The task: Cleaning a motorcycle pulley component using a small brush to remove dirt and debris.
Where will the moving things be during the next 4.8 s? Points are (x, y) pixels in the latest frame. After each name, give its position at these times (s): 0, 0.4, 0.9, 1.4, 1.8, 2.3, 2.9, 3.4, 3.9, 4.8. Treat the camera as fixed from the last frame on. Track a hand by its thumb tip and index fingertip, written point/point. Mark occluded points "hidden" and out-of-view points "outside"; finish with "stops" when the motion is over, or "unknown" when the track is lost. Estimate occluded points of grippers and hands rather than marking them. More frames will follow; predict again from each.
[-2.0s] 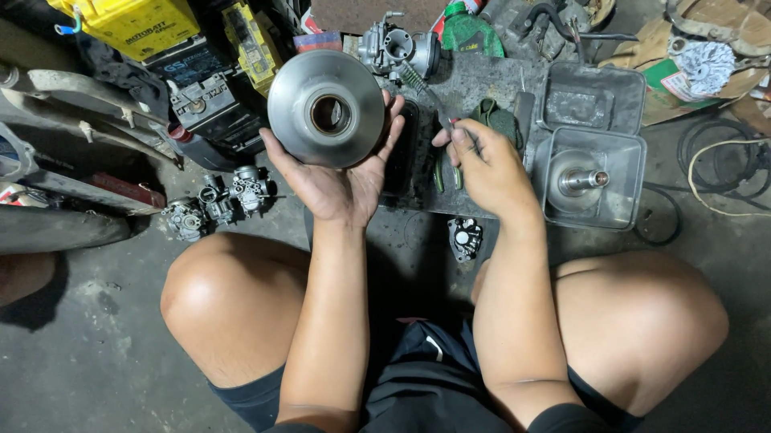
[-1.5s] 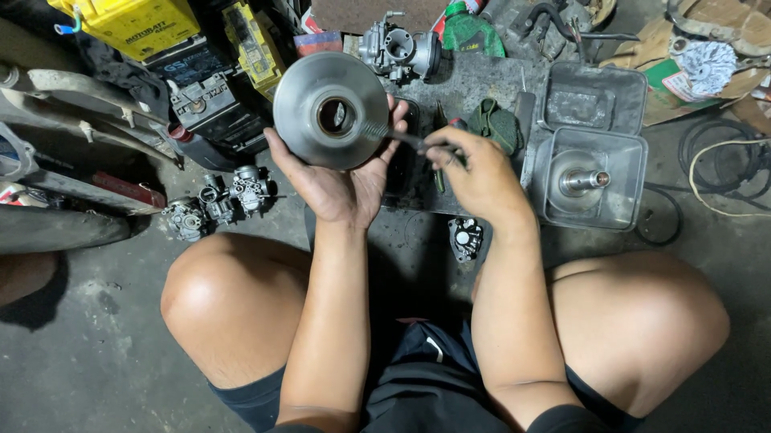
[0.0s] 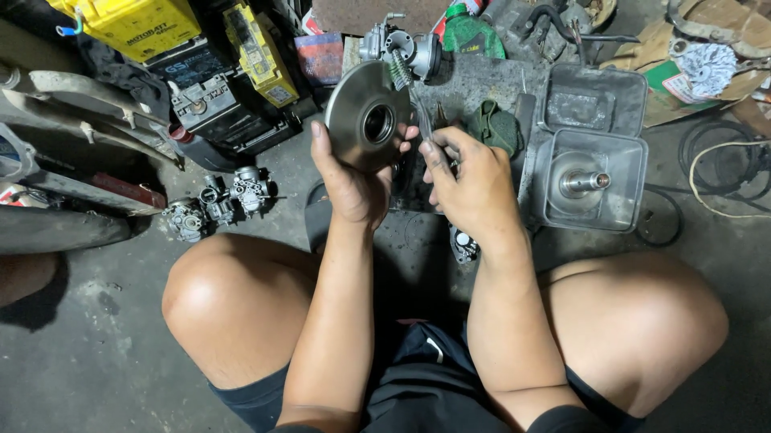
small cleaning toothbrush: (424, 124) (423, 127) (423, 146) (414, 157) (413, 165) (418, 165) (431, 147) (419, 151) (433, 159) (423, 143)
left hand: (301, 112)/(376, 101) (308, 114)/(382, 106) (302, 119)/(374, 105) (290, 125)/(350, 94) (302, 114)/(366, 96) (294, 119)/(363, 96) (283, 126)/(362, 101) (309, 120)/(378, 102) (284, 124)/(347, 95) (307, 119)/(384, 108)
right hand: (430, 147)/(421, 155) (431, 146)/(424, 154) (428, 165)/(423, 174) (422, 177)/(418, 184) (423, 183)/(414, 183) (432, 176)/(419, 175) (439, 162)/(433, 153) (422, 160)/(419, 154) (444, 172)/(435, 164) (428, 155)/(424, 148)

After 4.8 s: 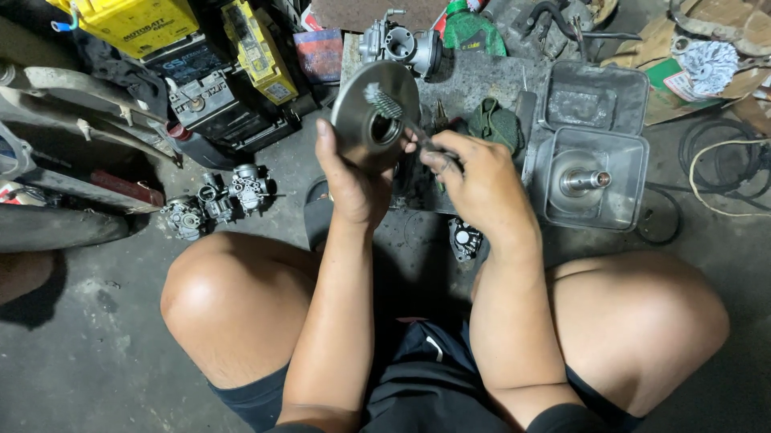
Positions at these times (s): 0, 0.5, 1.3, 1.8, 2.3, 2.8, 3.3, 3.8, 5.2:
round metal pulley half: (376, 117) (377, 118) (340, 110) (330, 111) (335, 111) (341, 114) (352, 112) (352, 112) (345, 113)
small cleaning toothbrush: (424, 141) (430, 132) (429, 162) (423, 154) (417, 168) (438, 133) (437, 127) (432, 128) (408, 161)
left hand: (308, 117)/(385, 106) (317, 118)/(386, 107) (266, 133)/(340, 88) (263, 136)/(328, 91) (267, 131)/(323, 93) (272, 127)/(326, 92) (281, 123)/(340, 92) (284, 124)/(344, 93) (285, 130)/(337, 94)
right hand: (430, 153)/(425, 146) (432, 157)/(428, 161) (444, 169)/(438, 162) (435, 168)/(428, 164) (424, 177)/(419, 171) (442, 147)/(444, 140) (439, 146)/(439, 142) (438, 149)/(431, 155) (406, 179)/(410, 185)

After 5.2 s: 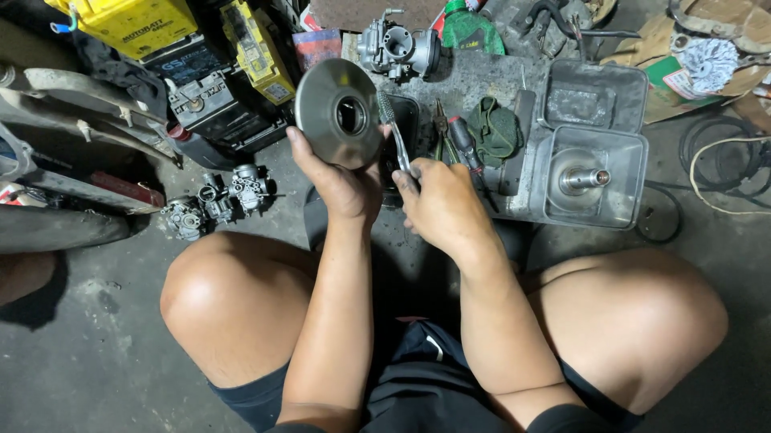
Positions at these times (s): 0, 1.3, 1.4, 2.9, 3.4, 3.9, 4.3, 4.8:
round metal pulley half: (340, 113) (332, 111) (334, 111) (340, 113) (339, 113) (334, 111) stops
small cleaning toothbrush: (404, 161) (412, 167) (403, 180) (439, 148) (428, 149) (430, 134) (406, 163) (412, 159)
left hand: (279, 131)/(332, 95) (262, 132)/(320, 90) (263, 130)/(325, 86) (272, 124)/(333, 95) (273, 121)/(330, 95) (265, 124)/(322, 95) (262, 135)/(311, 96) (266, 134)/(316, 94)
right hand: (401, 179)/(406, 185) (424, 182)/(414, 184) (415, 190)/(407, 192) (451, 160)/(442, 157) (424, 160)/(423, 150) (437, 146)/(436, 139) (414, 163)/(412, 170) (414, 159)/(409, 165)

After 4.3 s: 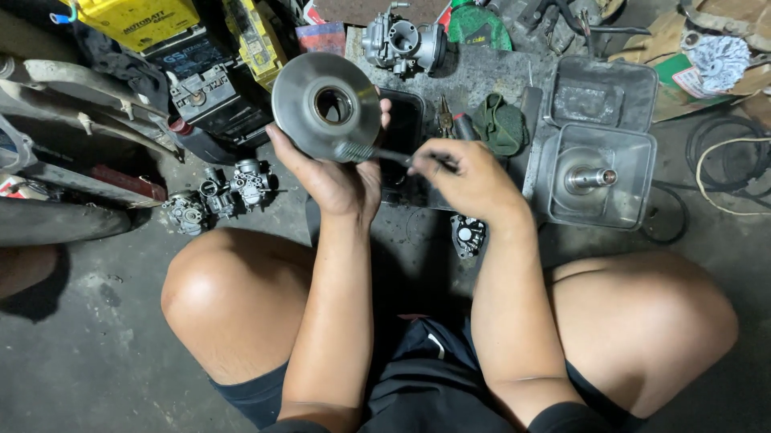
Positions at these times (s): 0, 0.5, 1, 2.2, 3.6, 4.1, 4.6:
round metal pulley half: (328, 106) (333, 107) (363, 106) (387, 121) (438, 144) (419, 142) (384, 131)
small cleaning toothbrush: (410, 160) (416, 155) (411, 155) (439, 125) (456, 156) (454, 114) (434, 155)
left hand: (265, 130)/(314, 90) (268, 129)/(320, 88) (303, 112)/(357, 88) (332, 110)/(392, 100) (441, 190)/(430, 116) (395, 130)/(414, 101) (329, 102)/(397, 97)
right hand: (418, 160)/(416, 166) (418, 155)/(413, 161) (421, 159)/(416, 160) (446, 126)/(434, 151) (453, 133)/(461, 91) (386, 196)/(476, 72) (444, 159)/(440, 172)

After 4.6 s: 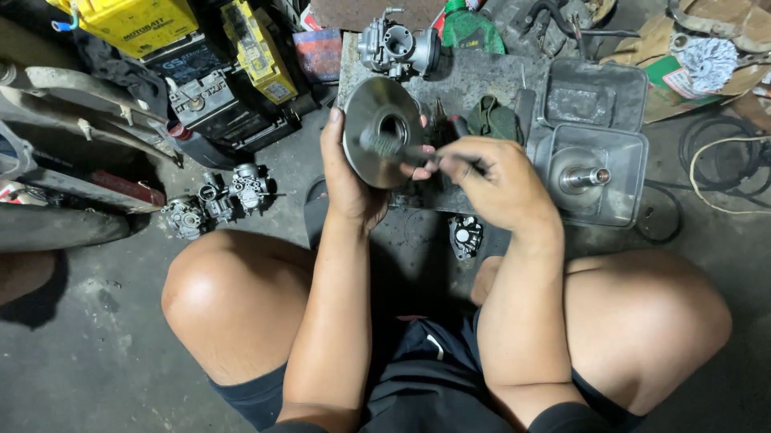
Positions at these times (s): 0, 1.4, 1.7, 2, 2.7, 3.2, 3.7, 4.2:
round metal pulley half: (382, 132) (362, 131) (351, 130) (362, 132) (369, 133) (369, 130) (356, 127) (339, 126)
small cleaning toothbrush: (431, 156) (424, 172) (432, 166) (437, 144) (437, 135) (434, 135) (430, 149) (429, 153)
left hand: (327, 104)/(395, 99) (293, 125)/(371, 96) (282, 130)/(357, 90) (290, 123)/(369, 98) (312, 116)/(369, 98) (308, 121)/(373, 108) (293, 122)/(341, 92) (281, 124)/(327, 100)
right hand: (441, 160)/(438, 173) (435, 175)/(433, 190) (439, 168)/(438, 183) (440, 146)/(440, 164) (444, 143)/(440, 167) (442, 145)/(438, 178) (438, 164)/(432, 188) (442, 166)/(432, 180)

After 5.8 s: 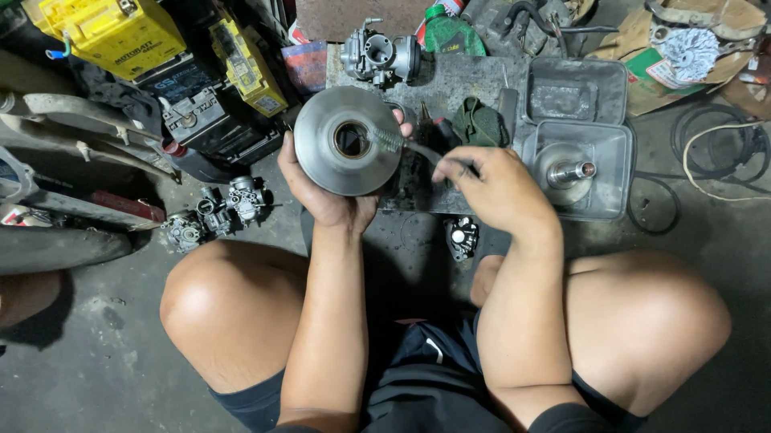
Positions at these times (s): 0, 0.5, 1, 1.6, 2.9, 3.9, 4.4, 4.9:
round metal pulley half: (348, 141) (363, 144) (368, 144) (367, 147) (342, 140) (333, 136) (350, 140) (354, 143)
small cleaning toothbrush: (435, 159) (432, 141) (424, 145) (408, 153) (417, 151) (433, 159) (444, 142) (435, 151)
left hand: (286, 122)/(339, 110) (288, 126)/(340, 114) (303, 120)/(354, 113) (309, 122)/(372, 107) (272, 133)/(312, 110) (270, 131)/(320, 111) (281, 120)/(345, 107) (293, 122)/(354, 107)
right hand: (450, 162)/(440, 178) (440, 146)/(434, 163) (434, 153)/(426, 170) (420, 160)/(415, 179) (431, 163)/(421, 182) (437, 166)/(434, 172) (451, 147)/(447, 151) (442, 158)/(437, 174)

